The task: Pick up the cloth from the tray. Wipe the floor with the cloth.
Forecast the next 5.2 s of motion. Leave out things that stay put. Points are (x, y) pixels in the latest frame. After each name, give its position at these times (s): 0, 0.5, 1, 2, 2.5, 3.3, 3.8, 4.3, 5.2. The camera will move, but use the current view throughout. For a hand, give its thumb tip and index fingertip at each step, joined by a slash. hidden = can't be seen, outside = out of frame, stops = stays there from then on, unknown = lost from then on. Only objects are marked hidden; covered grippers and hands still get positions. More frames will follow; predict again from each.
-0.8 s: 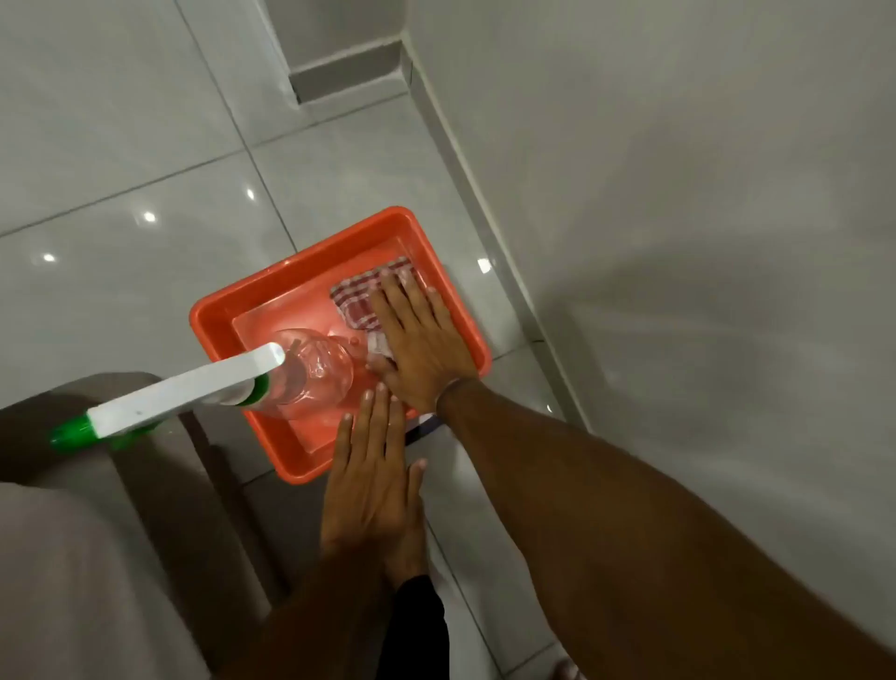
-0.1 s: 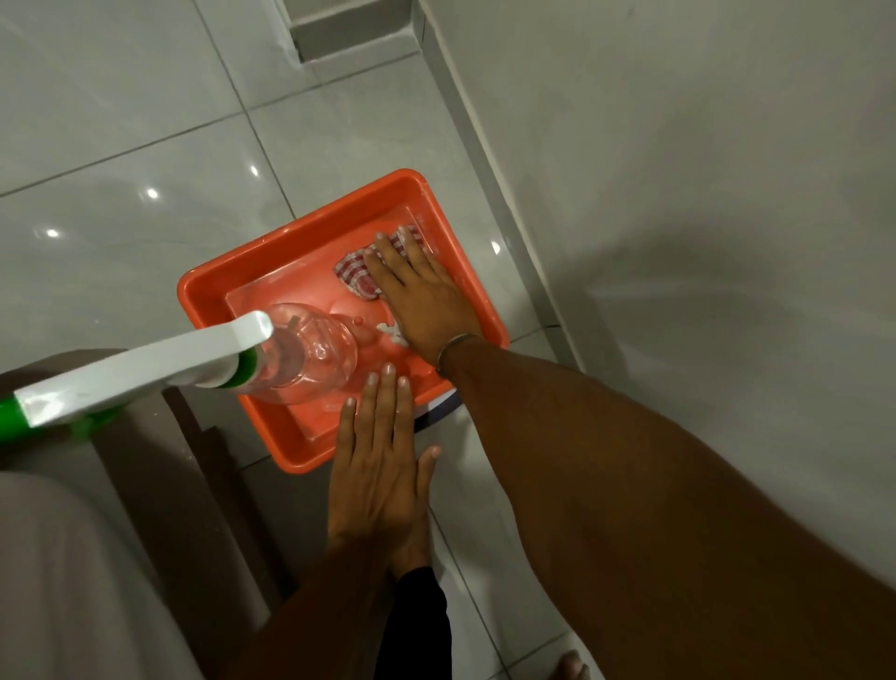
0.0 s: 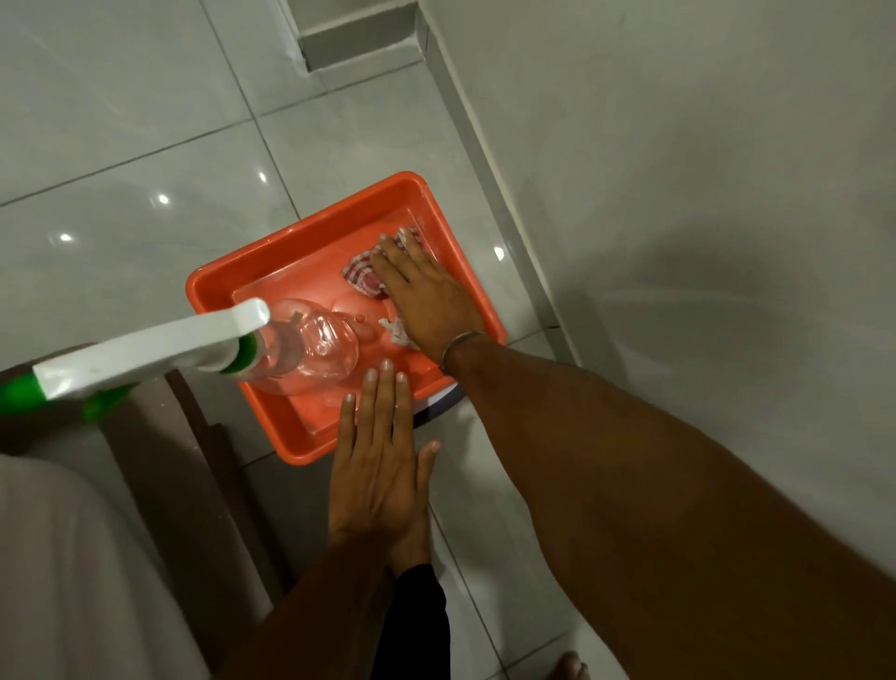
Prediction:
red and white checkered cloth: (381, 276) (521, 414) (583, 536) (550, 430) (563, 441) (601, 523) (627, 583) (580, 482) (571, 462)
left hand: (429, 429)/(392, 375) (527, 559)/(480, 495) (554, 586)/(526, 539) (525, 499)/(505, 466) stops
right hand: (385, 310)/(379, 246) (521, 474)/(549, 397) (590, 557)/(595, 518) (547, 444)/(551, 412) (559, 455)/(568, 426) (595, 534)/(607, 508) (621, 595)/(632, 566) (573, 491)/(583, 459) (564, 477)/(575, 445)

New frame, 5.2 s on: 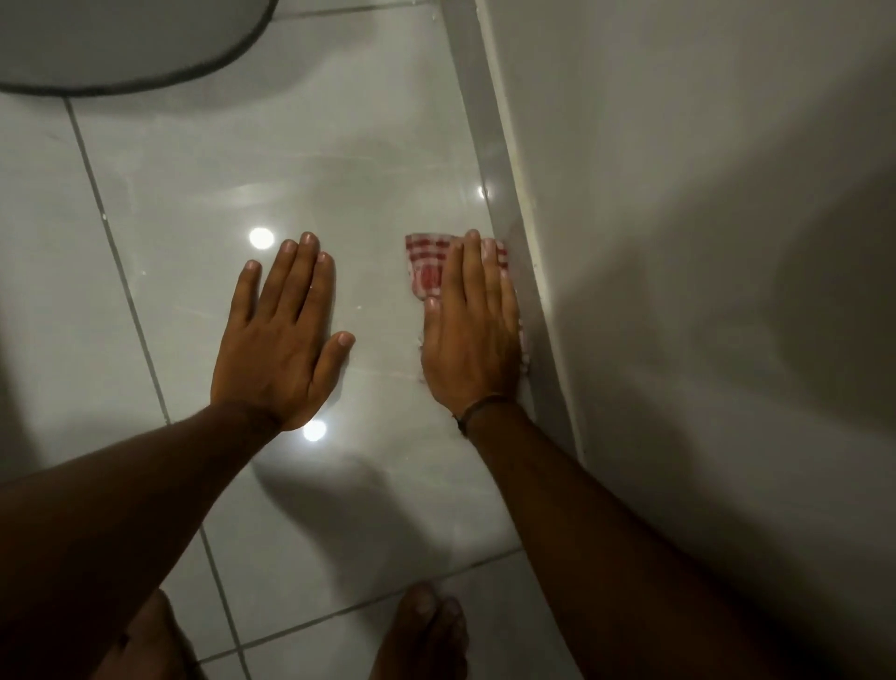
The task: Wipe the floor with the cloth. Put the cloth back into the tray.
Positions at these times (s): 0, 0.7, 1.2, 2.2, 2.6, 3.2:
red and white checkered cloth: (451, 278) (451, 287) (503, 498) (523, 500) outside hidden
left hand: (339, 327)/(312, 252) (342, 327)/(315, 252) (340, 327)/(314, 253) (268, 417)/(216, 311) unknown
right hand: (432, 303)/(465, 248) (425, 303)/(465, 249) (489, 529)/(517, 469) (536, 532)/(543, 456) (415, 198)/outside unknown

